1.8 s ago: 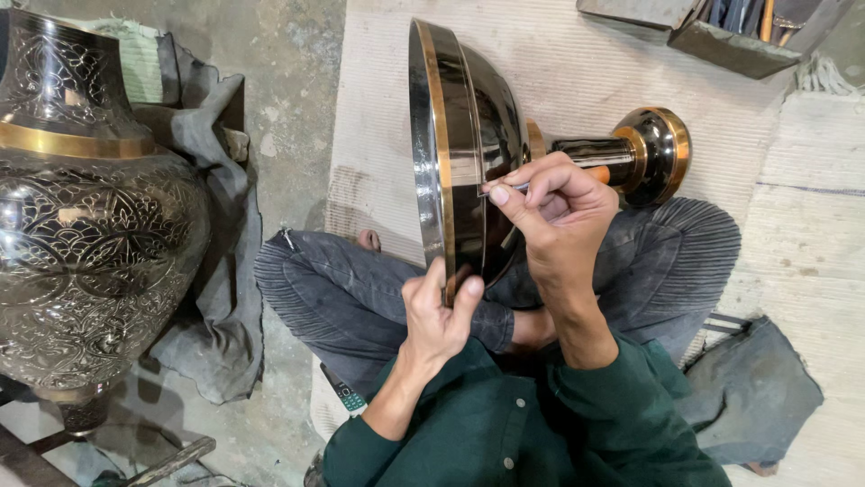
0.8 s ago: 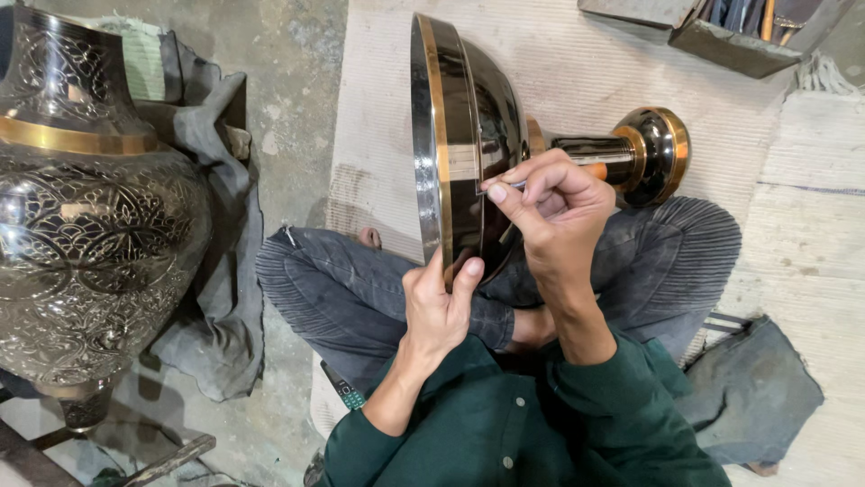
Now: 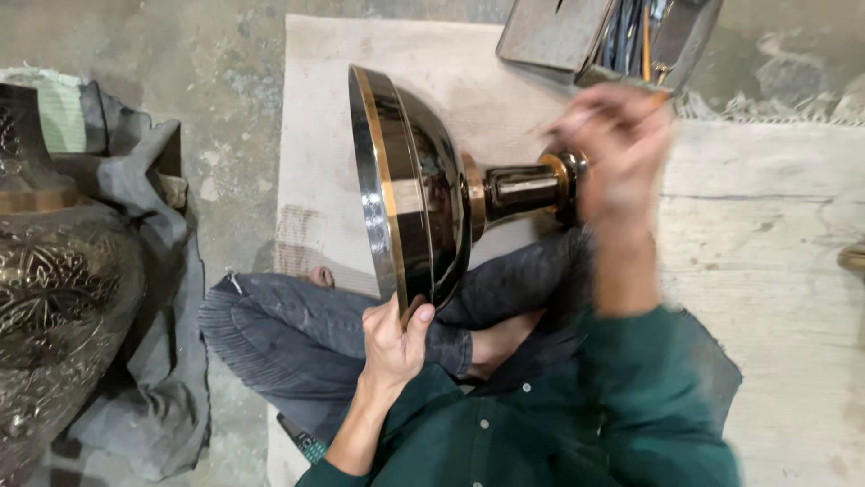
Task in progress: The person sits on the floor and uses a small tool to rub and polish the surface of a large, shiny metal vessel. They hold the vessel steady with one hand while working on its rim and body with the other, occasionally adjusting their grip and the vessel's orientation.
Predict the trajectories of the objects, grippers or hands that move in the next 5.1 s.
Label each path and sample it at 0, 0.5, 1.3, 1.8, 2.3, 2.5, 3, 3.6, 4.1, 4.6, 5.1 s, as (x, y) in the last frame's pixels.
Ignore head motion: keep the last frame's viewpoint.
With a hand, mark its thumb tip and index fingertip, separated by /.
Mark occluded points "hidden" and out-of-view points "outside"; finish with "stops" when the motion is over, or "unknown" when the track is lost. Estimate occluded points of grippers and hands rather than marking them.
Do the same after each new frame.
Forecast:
shiny black and gold pedestal bowl: (432, 193) (433, 190) (432, 189) (432, 186) (426, 185) (423, 186) (426, 192) (421, 191) (404, 170) (402, 178) (395, 188)
orange-handled engraving tool: (608, 111) hidden hidden hidden outside hidden hidden hidden (455, 133) (452, 171) (452, 178)
dark metal dividers: hidden hidden outside outside outside (457, 8) outside outside stops
left hand: (428, 300)/(422, 287) (431, 303)/(422, 303) (433, 301)/(424, 300) (433, 303)/(423, 304) (438, 304)/(425, 304) (443, 306)/(421, 314) (453, 301)/(441, 304) (446, 308)/(430, 309) (428, 290)/(406, 300) (415, 291)/(404, 299) (411, 293)/(407, 289)
right hand: (574, 120)/(580, 106) (615, 59)/(646, 47) (658, 41)/(679, 21) (614, 44)/(640, 37) outside (486, 2)/outside outside/(372, 5) outside (439, 144)/(447, 86) (419, 182)/(444, 121) (419, 188)/(444, 131)

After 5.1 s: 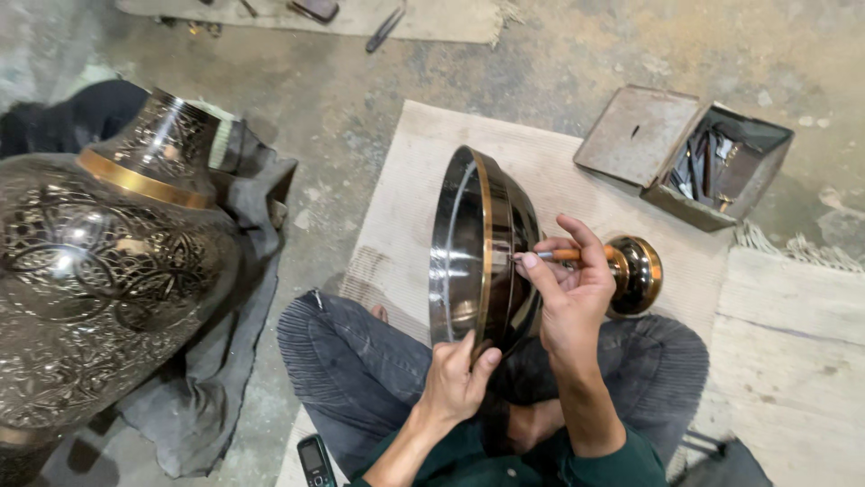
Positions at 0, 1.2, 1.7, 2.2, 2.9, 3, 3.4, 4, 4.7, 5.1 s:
shiny black and gold pedestal bowl: (500, 254) (499, 257) (501, 249) (506, 243) (510, 244) (509, 243) (512, 241) (517, 234) stops
left hand: (496, 348)/(488, 345) (490, 346)/(478, 350) (492, 341)/(484, 336) (492, 330)/(489, 323) (496, 336)/(489, 333) (495, 335)/(489, 333) (497, 330)/(496, 323) (501, 318)/(499, 309) (502, 328)/(494, 315) (494, 335)/(486, 331)
right hand: (528, 257)/(559, 218) (524, 260)/(550, 225) (529, 257)/(548, 235) (528, 257)/(546, 248) (534, 255)/(551, 249) (535, 256)/(553, 251) (535, 258)/(553, 259) stops

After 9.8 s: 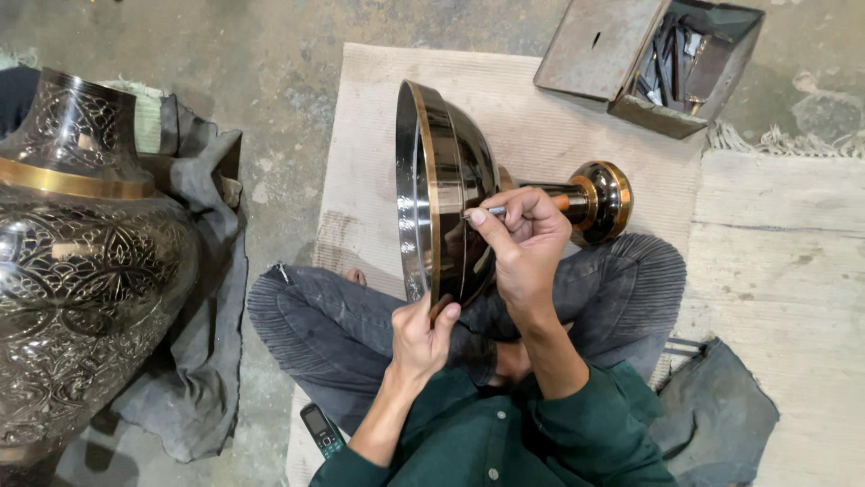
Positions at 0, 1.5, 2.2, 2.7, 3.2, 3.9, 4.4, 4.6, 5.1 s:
left hand: (457, 297)/(451, 284) (449, 295)/(447, 300) (453, 290)/(449, 285) (453, 286)/(453, 288) (453, 272)/(452, 276) (453, 284)/(451, 288) (453, 270)/(451, 274) (452, 291)/(449, 292) (451, 279)/(450, 281)

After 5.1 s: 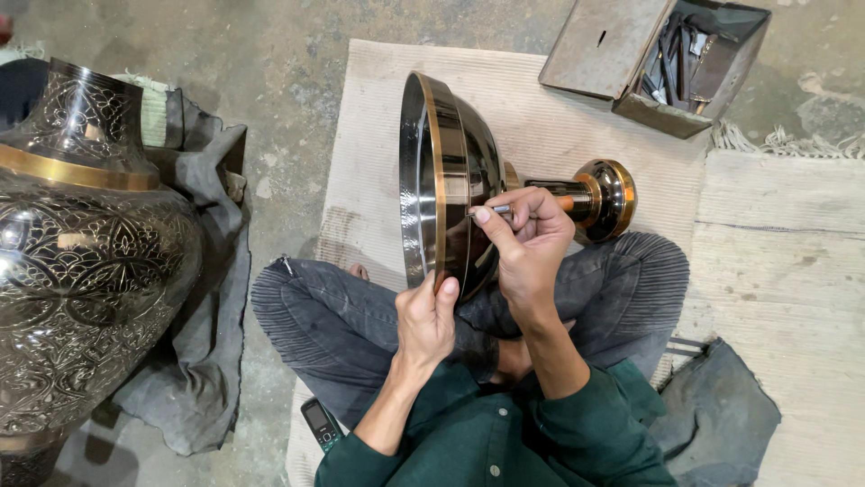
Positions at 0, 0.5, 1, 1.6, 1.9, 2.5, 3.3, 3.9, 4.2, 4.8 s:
left hand: (454, 275)/(453, 277) (457, 272)/(453, 264) (448, 282)/(444, 301) (451, 275)/(452, 276) (449, 284)/(446, 299) (454, 252)/(454, 271) (450, 271)/(449, 291) (454, 284)/(454, 272) (451, 285)/(451, 286) (454, 258)/(455, 275)

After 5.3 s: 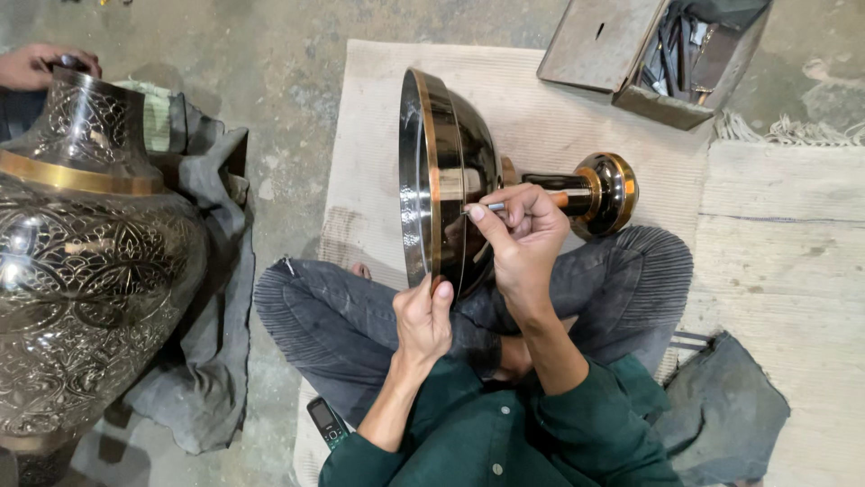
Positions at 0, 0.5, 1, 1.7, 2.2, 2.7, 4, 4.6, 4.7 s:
left hand: (447, 280)/(448, 289) (446, 255)/(450, 269) (447, 278)/(445, 291) (448, 256)/(449, 276) (449, 282)/(446, 291) (448, 260)/(451, 272) (447, 264)/(449, 272) (449, 277)/(449, 280) (450, 273)/(450, 278)

